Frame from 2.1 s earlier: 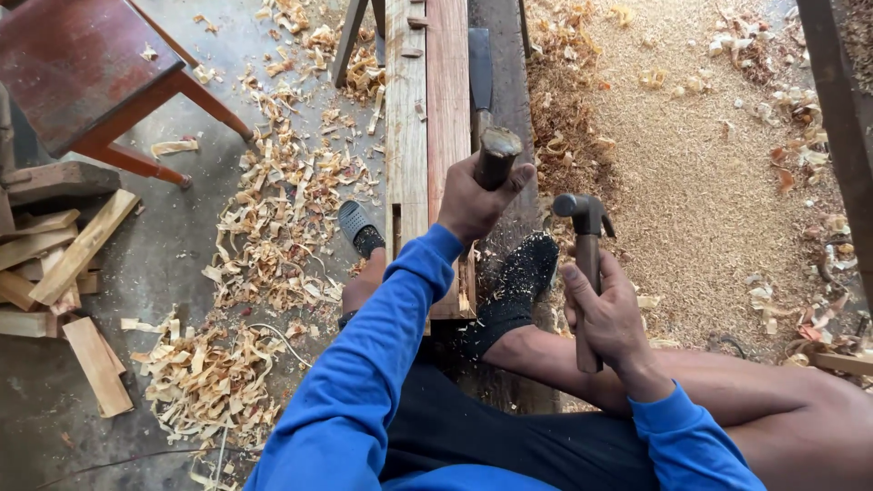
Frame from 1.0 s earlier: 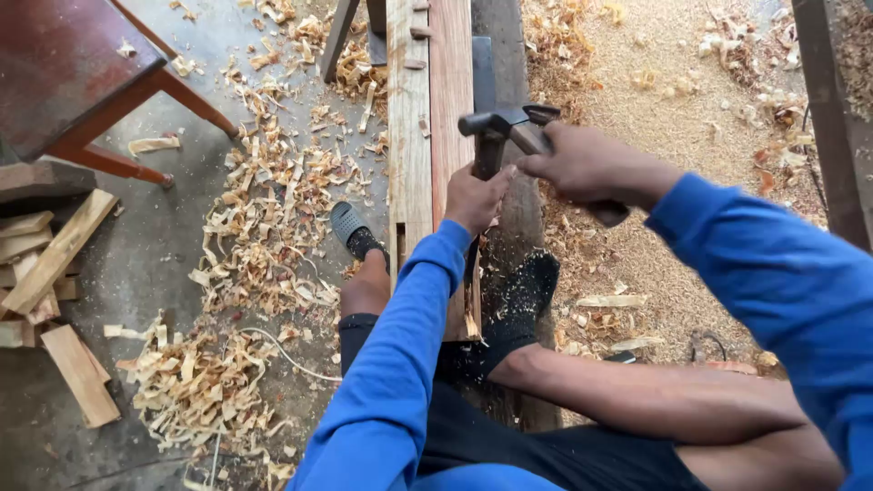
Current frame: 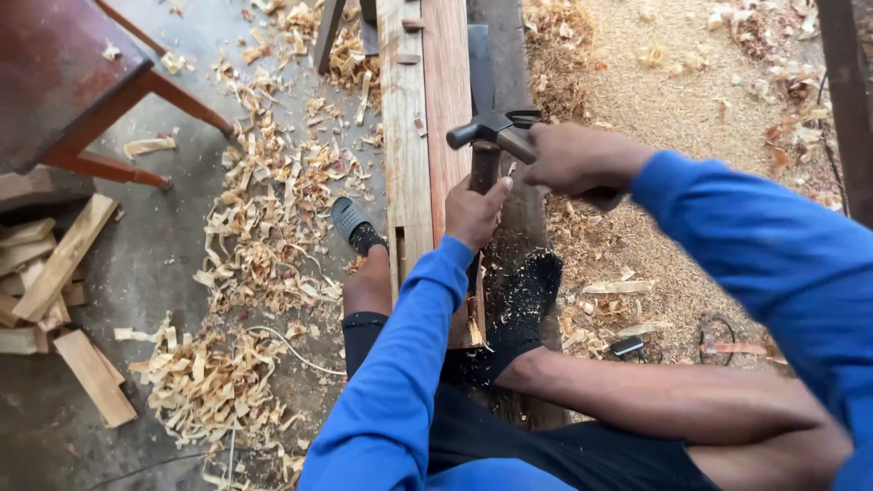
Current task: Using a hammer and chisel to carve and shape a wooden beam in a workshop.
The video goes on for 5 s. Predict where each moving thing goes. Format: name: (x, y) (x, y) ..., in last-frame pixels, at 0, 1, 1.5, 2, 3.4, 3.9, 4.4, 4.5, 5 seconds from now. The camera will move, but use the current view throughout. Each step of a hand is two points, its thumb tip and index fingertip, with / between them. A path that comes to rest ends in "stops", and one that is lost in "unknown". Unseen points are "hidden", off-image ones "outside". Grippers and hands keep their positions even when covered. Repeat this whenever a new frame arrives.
claw hammer with wooden handle: (528, 150) (507, 154) (535, 149) (533, 174) (524, 134) (579, 206) (629, 277) (622, 284) (617, 286)
narrow chisel with wooden handle: (482, 198) (478, 198) (479, 207) (489, 229) (476, 217) (510, 298) (421, 351) (431, 346) (381, 269)
left hand: (510, 178)/(500, 193) (503, 175)/(493, 187) (505, 187)/(491, 198) (522, 227)/(510, 221) (506, 196)/(500, 206) (541, 319)/(543, 294) (459, 364)/(475, 318) (462, 343)/(475, 323) (417, 230)/(401, 225)
right hand: (526, 176)/(540, 161) (508, 153)/(518, 136) (533, 173)/(537, 162) (538, 200)/(539, 179) (532, 172)/(540, 142) (557, 249)/(567, 219) (598, 303)/(614, 287) (593, 307)/(609, 289) (585, 310)/(602, 296)

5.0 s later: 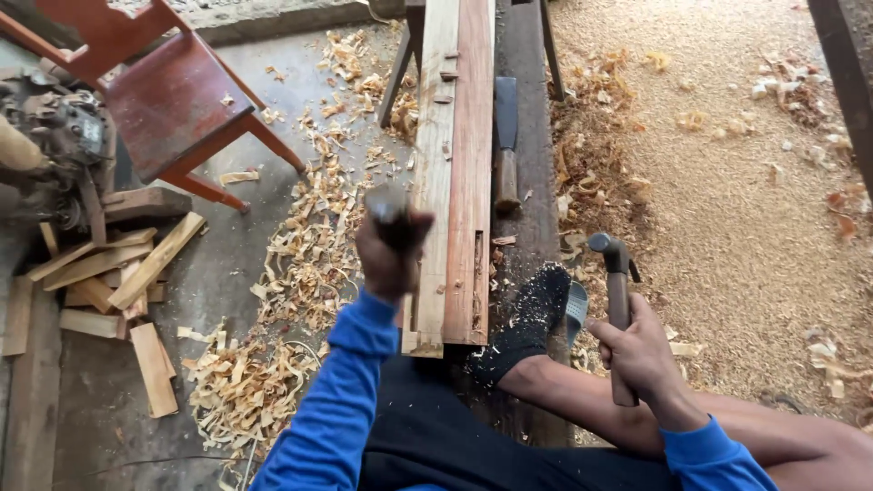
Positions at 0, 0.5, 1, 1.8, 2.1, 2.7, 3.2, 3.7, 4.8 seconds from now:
claw hammer with wooden handle: (619, 300) (613, 306) (606, 312) (599, 312) (599, 309) (589, 314) (590, 315) (588, 318) (610, 311)
narrow chisel with wooden handle: (396, 245) (450, 293) (471, 293) (427, 248) (441, 217) (446, 251) (462, 284) (457, 294) (520, 306)
left hand: (427, 214)/(417, 214) (488, 277)/(476, 283) (511, 282)/(496, 288) (465, 233)/(455, 229) (457, 184)/(454, 191) (467, 237)/(462, 227) (502, 275)/(481, 256) (499, 282)/(475, 268) (556, 316)/(540, 283)
right hand: (586, 320)/(606, 311) (581, 323)/(599, 310) (576, 327)/(593, 314) (570, 329)/(587, 311) (568, 325)/(587, 312) (561, 330)/(581, 319) (560, 334)/(583, 317) (559, 333)/(585, 318) (579, 328)/(595, 318)

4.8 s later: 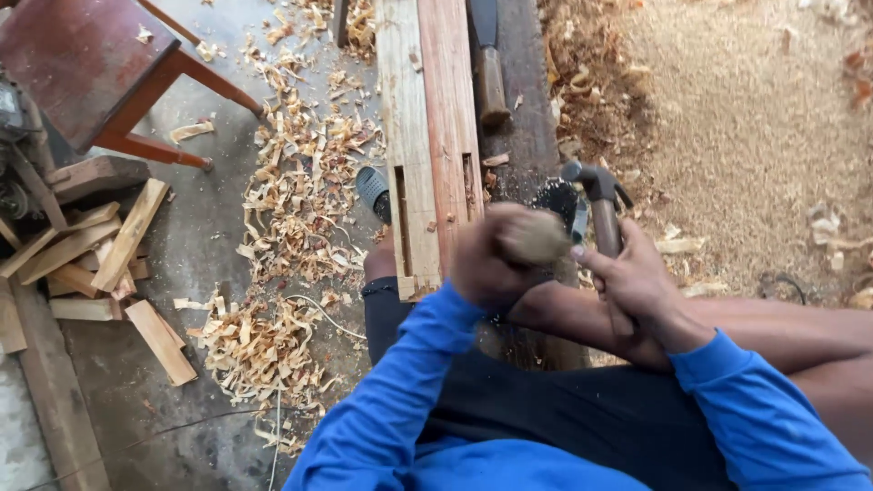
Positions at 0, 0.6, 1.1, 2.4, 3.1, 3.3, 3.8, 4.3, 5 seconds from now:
claw hammer with wooden handle: (607, 232) (601, 233) (598, 238) (615, 221) (601, 240) (603, 243) (604, 240) (595, 238) (584, 246)
narrow chisel with wooden handle: (510, 248) (440, 251) (531, 255) (560, 286) (424, 245) (445, 258) (442, 257) (379, 197) (404, 173)
left hand: (552, 252)/(530, 219) (480, 224)/(458, 221) (560, 253)/(532, 223) (596, 312)/(602, 268) (477, 237)/(462, 207) (478, 260)/(476, 228) (466, 259)/(479, 239) (375, 166)/(382, 160) (373, 150)/(428, 144)
right hand: (576, 255)/(592, 241) (567, 249)/(585, 227) (568, 255)/(584, 236) (590, 246)/(599, 244) (574, 247)/(589, 250) (575, 251)/(590, 253) (573, 248)/(586, 248) (566, 249)/(580, 245) (559, 259)/(575, 258)

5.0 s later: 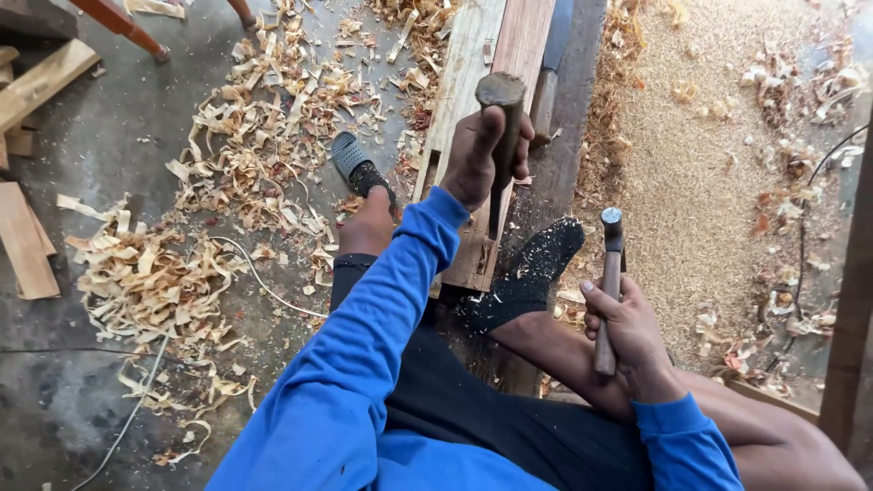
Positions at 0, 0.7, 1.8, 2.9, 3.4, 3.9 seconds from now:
claw hammer with wooden handle: (611, 280) (647, 93) (594, 93) (583, 270) (576, 277) (571, 283)
narrow chisel with wooden handle: (499, 150) (467, 145) (505, 151) (488, 221) (509, 261) (528, 298)
left hand: (492, 114)/(526, 132) (423, 87)/(487, 116) (501, 108)/(541, 140) (539, 232)/(504, 185) unknown
right hand: (585, 284)/(595, 288) (594, 125)/(622, 110) (569, 109)/(600, 115) (572, 269)/(564, 291) unknown

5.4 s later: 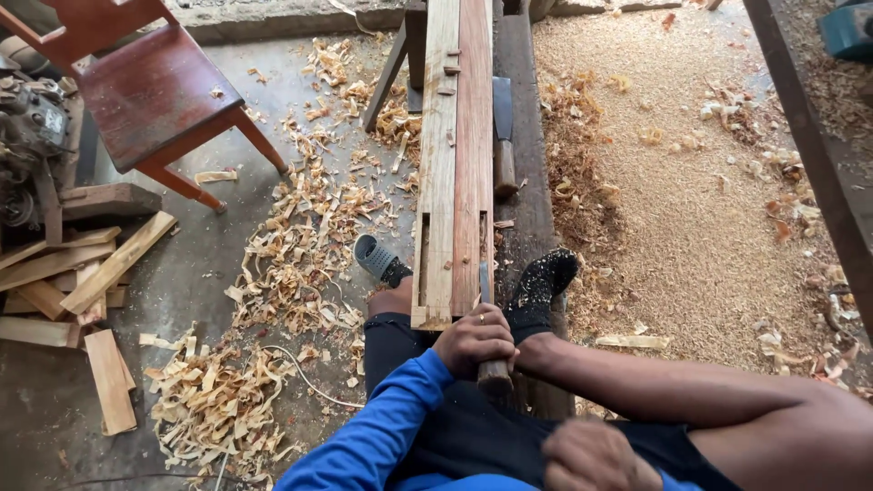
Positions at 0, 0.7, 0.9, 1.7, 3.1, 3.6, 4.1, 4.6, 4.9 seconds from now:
claw hammer with wooden handle: hidden (541, 479) (543, 388) (542, 383) (539, 388) (547, 459) (551, 370) (551, 379) (558, 420)
narrow chisel with wooden handle: (490, 338) (491, 337) (490, 330) (492, 322) (491, 325) (494, 324) (493, 316) (492, 198) (488, 332)
left hand: (515, 357)/(510, 352) (510, 362)/(512, 353) (508, 360)/(511, 352) (506, 348)/(511, 341) (505, 348)/(517, 342) (504, 344)/(515, 340) (504, 339)/(515, 336) (511, 203)/(501, 198) (493, 351)/(505, 350)
right hand: (545, 463)/(562, 445) (531, 449)/(539, 435) (541, 406)/(541, 397) (540, 402)/(540, 377) (539, 410)/(541, 394) (544, 425)/(547, 414) (536, 391)/(541, 375) (539, 395)/(551, 357) (551, 437)/(554, 405)

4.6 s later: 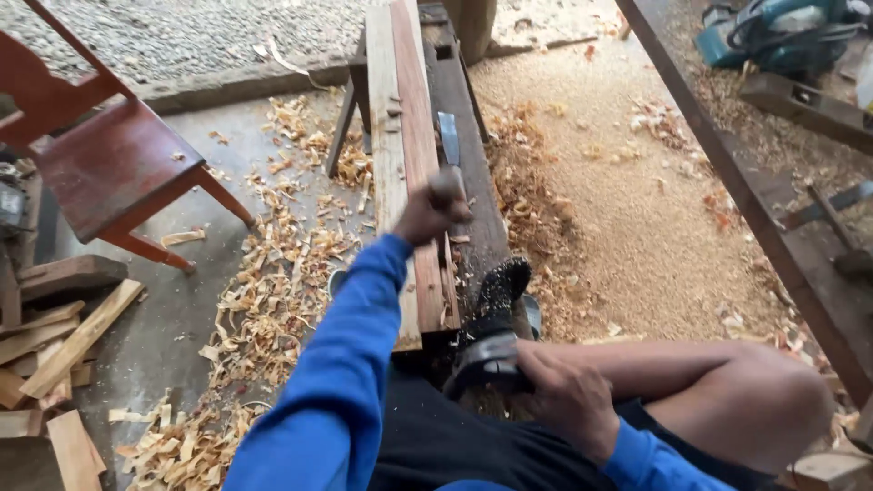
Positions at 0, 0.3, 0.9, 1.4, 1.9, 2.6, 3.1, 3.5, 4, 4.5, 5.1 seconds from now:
claw hammer with wooden handle: (516, 372) (529, 412) (526, 445) (511, 365) (528, 336) (510, 402) (505, 372) (514, 424) (512, 369) (530, 365) (530, 369)
narrow chisel with wooden handle: (445, 218) (457, 341) (459, 325) (455, 325) (419, 179) (452, 330) (453, 327) (454, 321) (453, 326) (450, 319) (435, 286)
left hand: (462, 220)/(453, 217) (464, 359)/(475, 356) (468, 345)/(477, 336) (470, 335)/(477, 328) (435, 168)/(432, 167) (469, 349)/(477, 343) (464, 339)/(479, 333) (463, 341)/(477, 335) (464, 343)/(476, 336) (482, 349)/(477, 344) (462, 270)/(452, 269)
right hand: (507, 390)/(512, 352) (526, 430)/(523, 398) (513, 427)/(514, 407) (504, 386)/(505, 358) (512, 351)/(531, 331) (498, 424)/(500, 393) (500, 399)/(498, 367) (510, 413)/(508, 391) (503, 371)/(502, 358) (515, 384)/(527, 354) (508, 379)/(517, 358)

